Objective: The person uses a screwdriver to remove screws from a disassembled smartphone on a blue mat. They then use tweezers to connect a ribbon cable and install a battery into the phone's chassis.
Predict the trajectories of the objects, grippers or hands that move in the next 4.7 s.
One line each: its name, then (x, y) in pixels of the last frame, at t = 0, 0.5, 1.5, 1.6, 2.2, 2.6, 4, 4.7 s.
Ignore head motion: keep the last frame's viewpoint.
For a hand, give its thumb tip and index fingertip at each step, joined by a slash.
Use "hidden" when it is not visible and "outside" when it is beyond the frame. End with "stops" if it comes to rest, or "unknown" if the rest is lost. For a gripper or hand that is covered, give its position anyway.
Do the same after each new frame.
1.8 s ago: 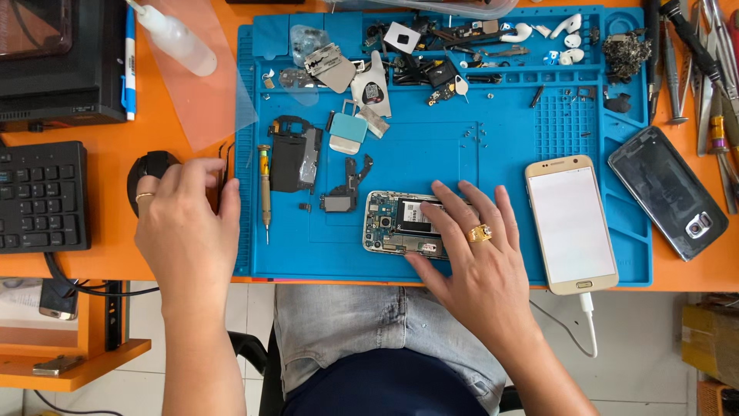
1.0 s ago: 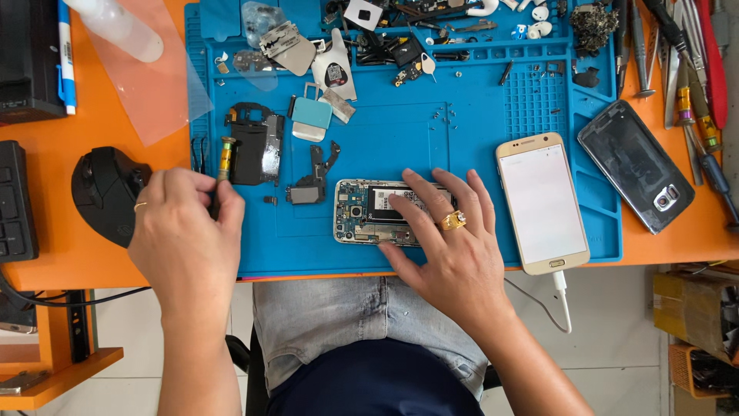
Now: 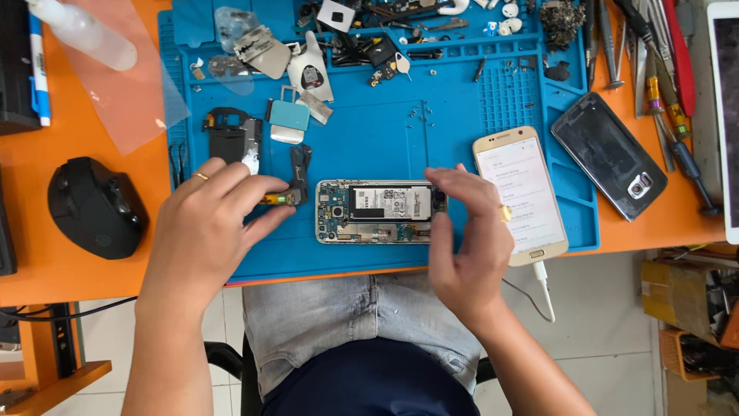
small yellow-handled screwdriver: (268, 199) (374, 228) (394, 238) (411, 249) (418, 250) (415, 252) (441, 166) (388, 281)
black L-shaped phone speaker module: (298, 183) (397, 204) (417, 210) (433, 214) (436, 208) (435, 207) (433, 212) (433, 214)
left hand: (291, 207)/(278, 189) (380, 232)/(380, 209) (404, 236)/(409, 218) (415, 232)/(421, 221) (422, 230)/(428, 222) (418, 229)/(424, 227) (436, 180)/(426, 169) (399, 249)/(408, 229)
right hand: (446, 209)/(439, 188) (477, 226)/(440, 211) (499, 235)/(464, 221) (487, 253)/(447, 234) (459, 255)/(432, 230) (457, 249)/(432, 237) (441, 245)/(431, 237) (426, 249)/(420, 226)

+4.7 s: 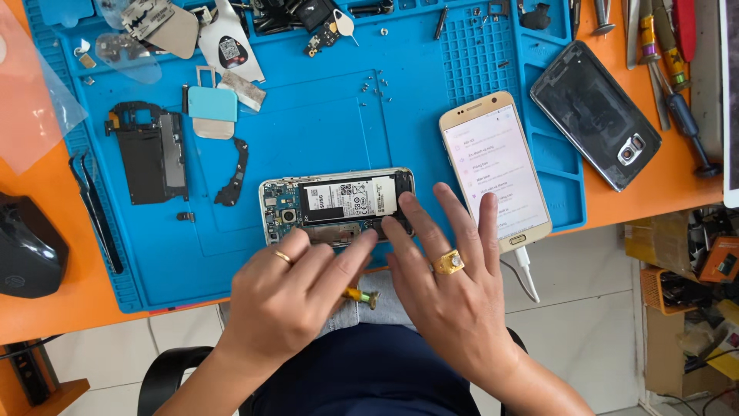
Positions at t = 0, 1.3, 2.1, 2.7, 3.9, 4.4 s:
small yellow-handled screwdriver: (352, 294) (305, 287) (310, 293) (312, 291) (317, 285) (316, 284)
black L-shaped phone speaker module: (402, 202) (415, 192) (396, 195) stops
left hand: (362, 254)/(371, 230) (317, 245)/(327, 235) (314, 257)/(326, 238) (313, 254)/(326, 238) (318, 248)/(331, 233) (321, 250)/(332, 233)
right hand: (395, 247)/(385, 223) (382, 243)/(395, 222) (571, 264)/(550, 267) (611, 249)/(582, 255) (595, 212)/(563, 208) (574, 194)/(542, 162)

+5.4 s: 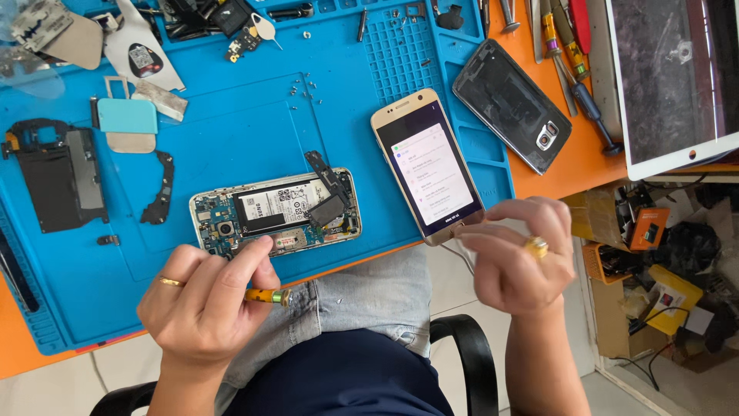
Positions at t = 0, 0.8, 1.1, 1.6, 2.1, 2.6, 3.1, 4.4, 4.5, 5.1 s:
small yellow-handled screwdriver: (255, 295) (256, 294) (255, 296) (255, 295) (250, 302) (251, 301) (272, 306) (272, 308) (275, 306) (282, 305)
black L-shaped phone speaker module: (331, 196) (331, 196) (331, 196) (331, 196) (331, 196) (326, 183) stops
left hand: (251, 252)/(269, 242) (255, 252)/(268, 242) (257, 254)/(268, 242) (254, 254)/(267, 243) (244, 264)/(266, 249) (274, 240)/(276, 231) (277, 236)/(299, 236) (293, 251)/(306, 249) (295, 250)/(305, 249) (278, 246)/(305, 247)
right hand: (505, 230)/(467, 238) (503, 182)/(474, 177) (488, 180)/(459, 174) (492, 175)/(463, 155) (495, 187)/(478, 176) (328, 209)/(314, 191) (332, 236)/(317, 229) (337, 248)/(326, 229) (338, 250)/(327, 228) (317, 246)/(306, 229)

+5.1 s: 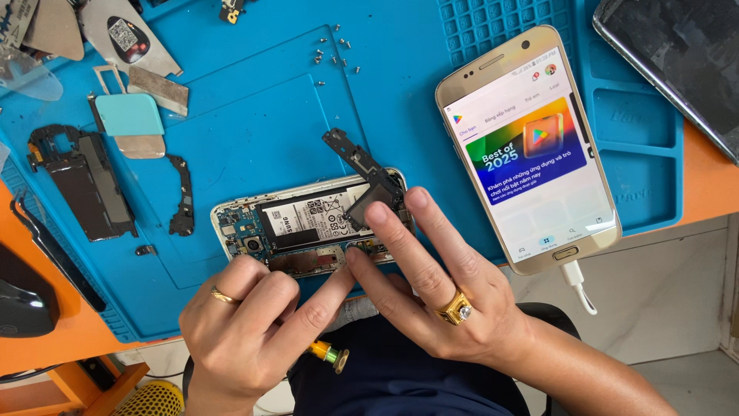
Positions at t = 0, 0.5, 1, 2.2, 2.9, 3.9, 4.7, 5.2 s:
small yellow-handled screwdriver: (319, 348) (316, 348) (313, 348) (317, 347) (328, 343) (331, 347) (275, 343) (281, 341)
left hand: (315, 271)/(349, 267) (320, 276)/(346, 261) (341, 281)/(344, 264) (338, 271)/(349, 262) (327, 280)/(352, 264) (349, 290)/(354, 266) (278, 288)/(299, 255) (271, 280)/(295, 258)
right hand: (362, 275)/(348, 250) (378, 249)/(350, 246) (393, 275)/(374, 247) (392, 279)/(378, 245) (369, 269)/(357, 248) (383, 274)/(372, 252) (389, 290)/(358, 258) (390, 263)/(364, 255)

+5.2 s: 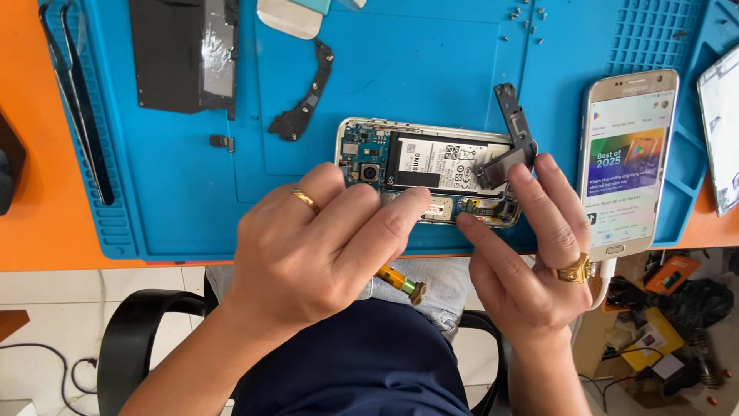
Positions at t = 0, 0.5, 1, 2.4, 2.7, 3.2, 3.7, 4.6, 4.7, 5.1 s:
small yellow-handled screwdriver: (389, 276) (383, 276) (382, 274) (375, 267) (381, 270) (382, 270) (383, 273) (388, 272) (389, 273) (391, 281)
left hand: (404, 209)/(421, 195) (402, 203)/(410, 193) (399, 197)/(407, 192) (398, 207)/(408, 187) (402, 199)/(412, 187) (405, 199)/(410, 188) (400, 205)/(413, 188) (408, 207)/(417, 186) (400, 198)/(414, 188) (400, 209)/(423, 200)
right hand: (496, 225)/(458, 215) (472, 219)/(474, 211) (464, 213)/(457, 214) (450, 223)/(451, 210) (467, 220)/(450, 209) (456, 222)/(464, 198) (461, 222)/(453, 206) (463, 224)/(457, 208) (466, 230)/(459, 209) (469, 248)/(471, 215)

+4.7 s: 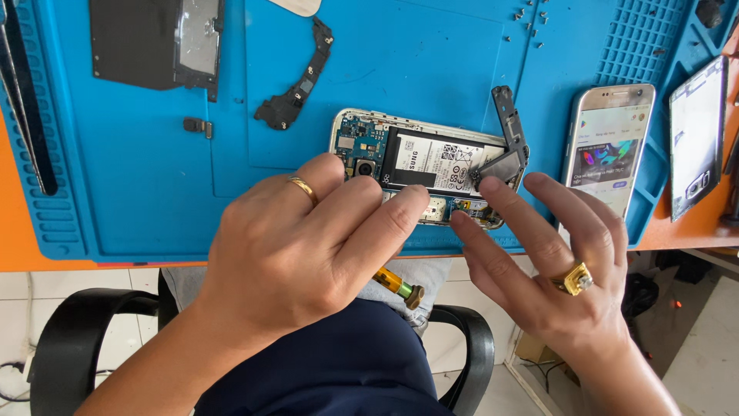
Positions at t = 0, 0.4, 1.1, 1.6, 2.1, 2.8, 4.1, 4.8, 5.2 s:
small yellow-handled screwdriver: (387, 278) (388, 286) (546, 411) (437, 271) (449, 290) (440, 299) (435, 301) (422, 306) (430, 299)
black curved tweezers: (24, 102) (24, 102) (24, 102) (3, 47) (246, 176) hidden hidden hidden hidden
left hand: (400, 199)/(416, 189) (398, 210)/(425, 203) outside/(507, 385) (36, 44)/outside (264, 185)/(283, 172) (426, 208)/(429, 202) (418, 220)/(424, 206) (412, 221)/(417, 207) (407, 220)/(414, 206)
right hand: (459, 233)/(455, 212) (464, 251)/(467, 219) outside/(525, 406) (437, 247)/(444, 219) (448, 253)/(451, 227) (442, 254)/(425, 224) (428, 266)/(414, 237) (414, 273)/(406, 247) (423, 267)/(411, 241)

